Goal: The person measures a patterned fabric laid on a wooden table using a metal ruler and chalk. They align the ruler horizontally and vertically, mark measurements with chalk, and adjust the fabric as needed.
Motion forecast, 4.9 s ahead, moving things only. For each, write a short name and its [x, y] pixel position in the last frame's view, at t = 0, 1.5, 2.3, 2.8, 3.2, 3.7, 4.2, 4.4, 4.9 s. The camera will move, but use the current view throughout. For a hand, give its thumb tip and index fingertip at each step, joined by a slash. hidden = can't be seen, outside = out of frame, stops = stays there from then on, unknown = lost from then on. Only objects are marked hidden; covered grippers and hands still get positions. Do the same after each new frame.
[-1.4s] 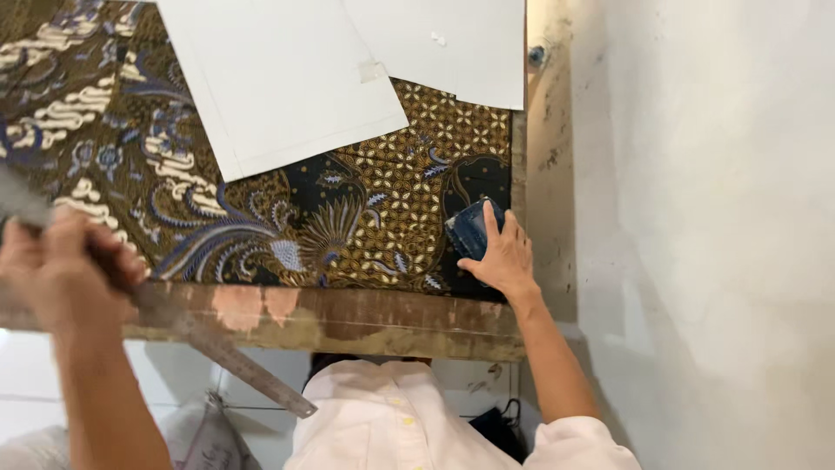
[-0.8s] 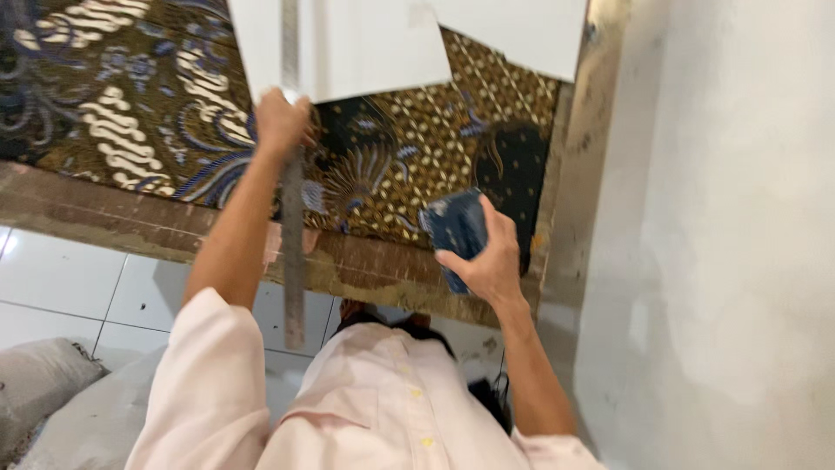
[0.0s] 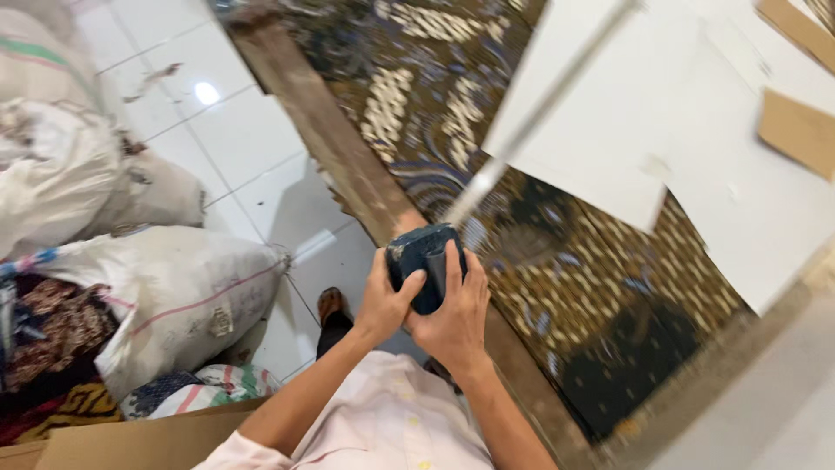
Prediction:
dark blue fabric weight: [425, 264] outside outside outside outside hidden hidden hidden hidden
right hand: [409, 298]/[454, 243] outside outside outside outside [155, 19]/[171, 34] [172, 195]/[178, 198] [178, 249]/[184, 252] [441, 449]/[445, 444]

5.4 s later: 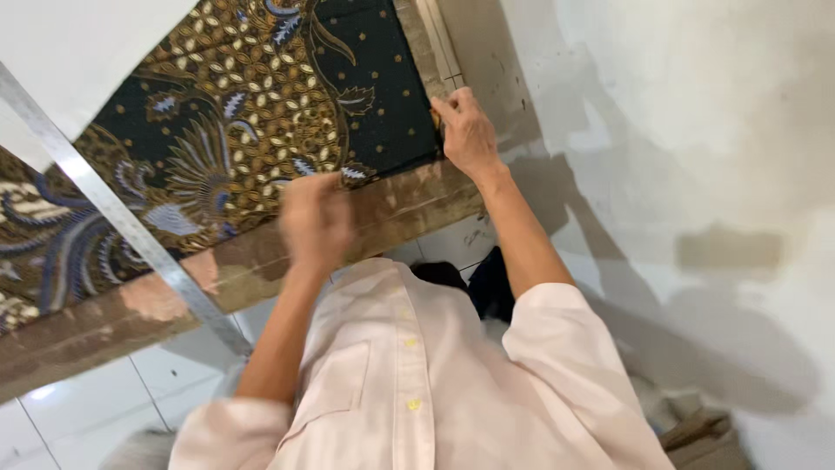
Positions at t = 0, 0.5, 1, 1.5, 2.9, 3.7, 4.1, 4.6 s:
long metal ruler: [72, 163] [72, 163] [72, 163] [72, 163] [72, 163] [72, 163] outside [45, 73]
white paper pattern sheet: [72, 52] [72, 52] [72, 52] [72, 52] [72, 52] [72, 52] outside outside
left hand: [328, 204]/[325, 183] [432, 149]/[425, 134] [433, 144]/[424, 131] [415, 139]/[410, 95] [415, 48]/[403, 53] [225, 109]/[208, 114] [126, 206]/[96, 226] [137, 164]/[148, 183]
right hand: [449, 117]/[436, 101] [434, 114]/[437, 110] [429, 104]/[427, 98] [464, 131]/[464, 131] [417, 5]/[415, 16] outside outside outside

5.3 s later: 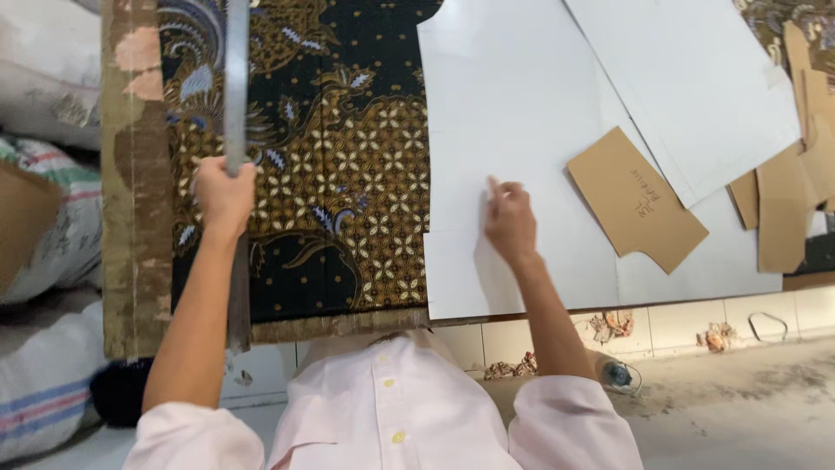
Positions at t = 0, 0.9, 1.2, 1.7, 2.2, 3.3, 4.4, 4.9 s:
long metal ruler: [236, 98] [285, 132] [293, 138] [287, 115] [287, 115] [287, 115] [204, 193] [169, 171]
small white chalk: [492, 187] hidden hidden [234, 154] [199, 115] [213, 101] hidden hidden
left hand: [250, 169]/[240, 170] [292, 156]/[290, 143] [173, 117]/[169, 103] [170, 116]/[164, 97] [171, 119]/[165, 98] [167, 124]/[171, 102] [214, 232]/[195, 208] [172, 209]/[135, 179]
right hand: [501, 205]/[497, 186] [314, 235]/[304, 230] [312, 238]/[311, 230] [228, 152]/[232, 148] [196, 109]/[198, 105] [212, 102]/[208, 98] [193, 351]/[204, 324] [204, 310]/[205, 298]

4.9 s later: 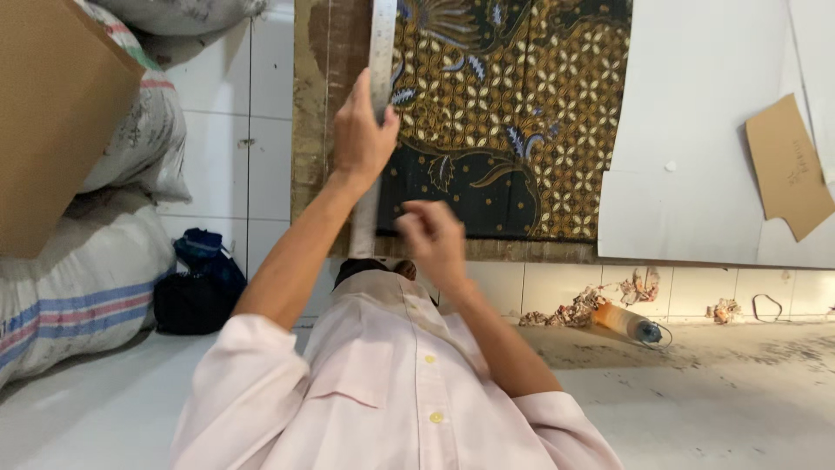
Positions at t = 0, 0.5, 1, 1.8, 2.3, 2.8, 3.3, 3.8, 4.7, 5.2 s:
long metal ruler: [382, 59] [583, 127] [799, 62] [603, 139] [528, 53] [514, 52] [498, 45] [490, 47] stops
left hand: [388, 101]/[367, 60] [310, 231]/[325, 190] [468, 242]/[476, 206] [349, 164]/[354, 161] [288, 11]/[278, 4] [294, 11]/[287, 8] [305, 6]/[294, 3] [304, 2]/[293, 2] stops
right hand: [416, 213]/[417, 201] [593, 170]/[628, 115] [672, 180]/[707, 200] [780, 120]/[763, 135] [627, 70]/[616, 83] [585, 71]/[590, 58] [592, 63]/[599, 37] stops

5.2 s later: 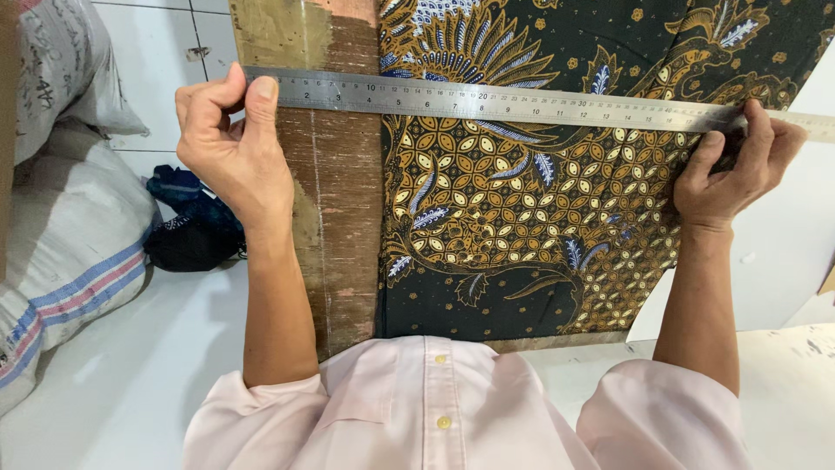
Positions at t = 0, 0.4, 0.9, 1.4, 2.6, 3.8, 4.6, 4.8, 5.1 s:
long metal ruler: [561, 108] [559, 108] [568, 110] [563, 112] [591, 161] [527, 310] [516, 319] [495, 318] [510, 320]
small white chalk: hidden [696, 87] [430, 70] [425, 71] hidden hidden hidden [509, 301] [491, 310]
left hand: [269, 78]/[253, 82] [268, 77]/[253, 84] [267, 76]/[255, 84] [268, 78]/[256, 83] [260, 166]/[242, 163] [295, 315]/[281, 309] [305, 313]/[291, 311] stops
right hand: [723, 146]/[748, 108] [693, 99]/[702, 73] [436, 64]/[441, 58] [433, 60]/[434, 58] [664, 137]/[664, 127] [614, 294]/[634, 286] [601, 293]/[598, 285] [520, 301]/[518, 298] [496, 309]/[495, 305]

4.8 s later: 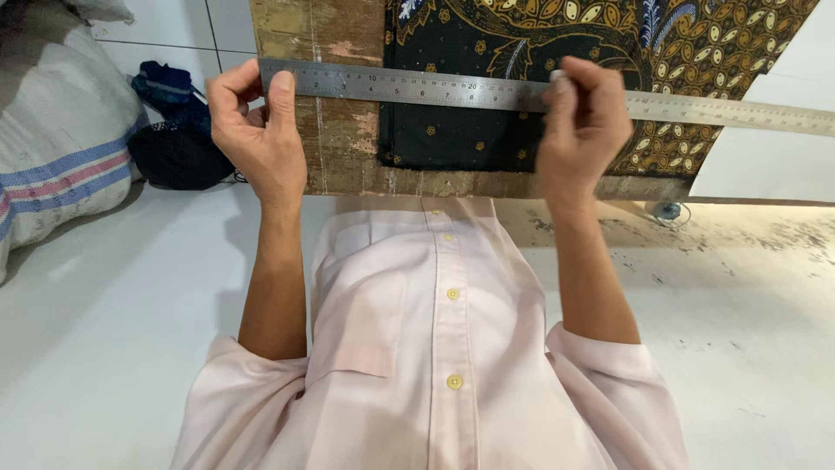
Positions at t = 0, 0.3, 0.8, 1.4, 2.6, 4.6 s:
long metal ruler: [538, 97] [558, 99] [584, 102] [554, 97] [559, 105] outside
small white chalk: [557, 77] [536, 70] [490, 65] [423, 66] hidden hidden
right hand: [572, 77]/[571, 66] [542, 71]/[542, 57] [494, 64]/[495, 53] [426, 60]/[427, 53] [575, 91]/[567, 76] outside

